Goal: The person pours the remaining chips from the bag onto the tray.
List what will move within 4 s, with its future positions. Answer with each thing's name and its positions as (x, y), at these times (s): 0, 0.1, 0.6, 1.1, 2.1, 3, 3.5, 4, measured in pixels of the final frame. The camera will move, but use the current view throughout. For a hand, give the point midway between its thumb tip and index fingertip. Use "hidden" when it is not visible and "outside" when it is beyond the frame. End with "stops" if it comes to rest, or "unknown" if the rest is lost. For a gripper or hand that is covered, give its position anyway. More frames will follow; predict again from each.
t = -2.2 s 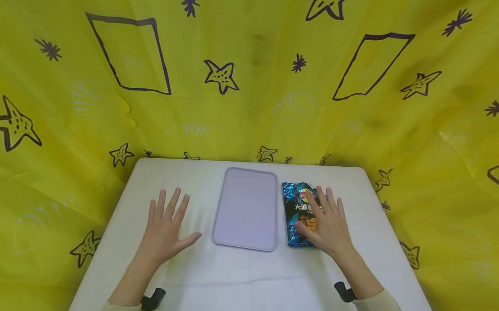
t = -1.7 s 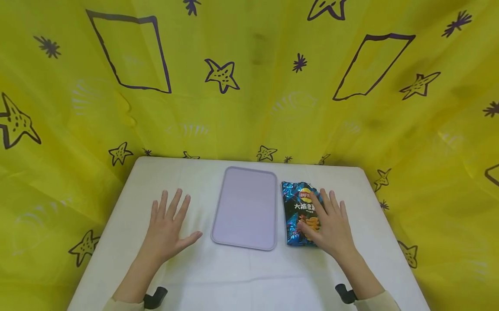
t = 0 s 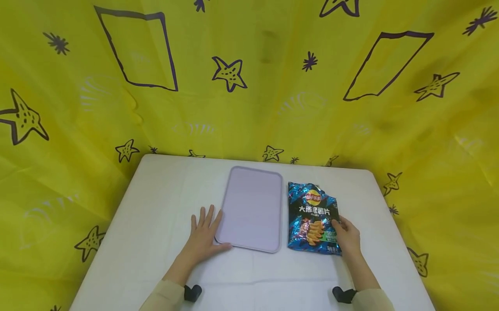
blue chip bag: (313, 219) (313, 218) (311, 213) (301, 210) (282, 202) (280, 203) (282, 199) (282, 196)
right hand: (342, 218) (342, 217) (341, 209) (333, 204) (306, 194) (296, 190) (293, 186) (289, 182)

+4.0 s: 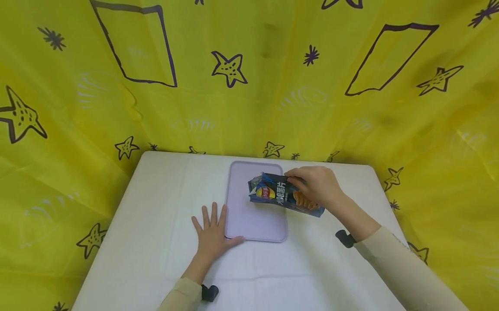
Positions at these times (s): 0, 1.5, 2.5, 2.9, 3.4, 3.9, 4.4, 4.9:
right hand: (291, 179) (283, 172) (276, 174) (278, 172) (277, 170) stops

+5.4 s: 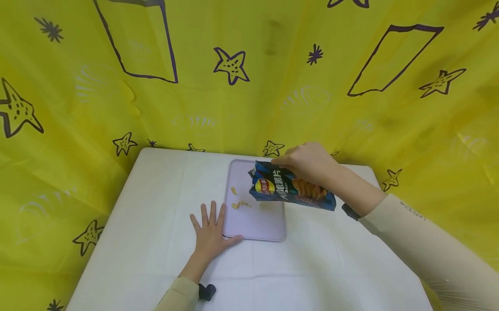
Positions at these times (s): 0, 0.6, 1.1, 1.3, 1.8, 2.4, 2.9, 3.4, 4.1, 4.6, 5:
blue chip bag: (291, 186) (294, 186) (296, 187) (292, 186) (292, 185) (294, 185) (298, 186) (297, 184) (302, 187) stops
right hand: (279, 167) (281, 166) (283, 167) (282, 170) (280, 164) (282, 163) (285, 164) (287, 163) (288, 164) (289, 163) (291, 161)

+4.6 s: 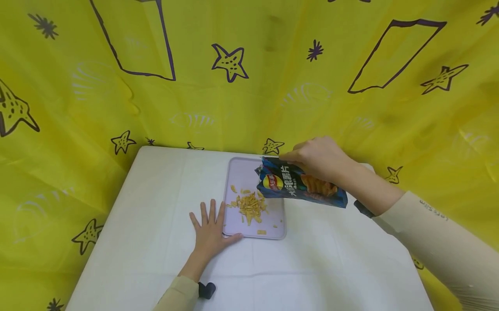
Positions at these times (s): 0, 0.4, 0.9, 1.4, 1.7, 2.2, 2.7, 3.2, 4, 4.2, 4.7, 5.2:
blue chip bag: (299, 183) (302, 183) (302, 183) (300, 183) (302, 180) (297, 185) (288, 188) (291, 188) (296, 186) (302, 197) (295, 189) (295, 201)
right hand: (288, 161) (291, 159) (291, 160) (290, 160) (292, 158) (286, 163) (276, 176) (277, 176) (307, 166) (319, 178) (303, 177) (328, 184)

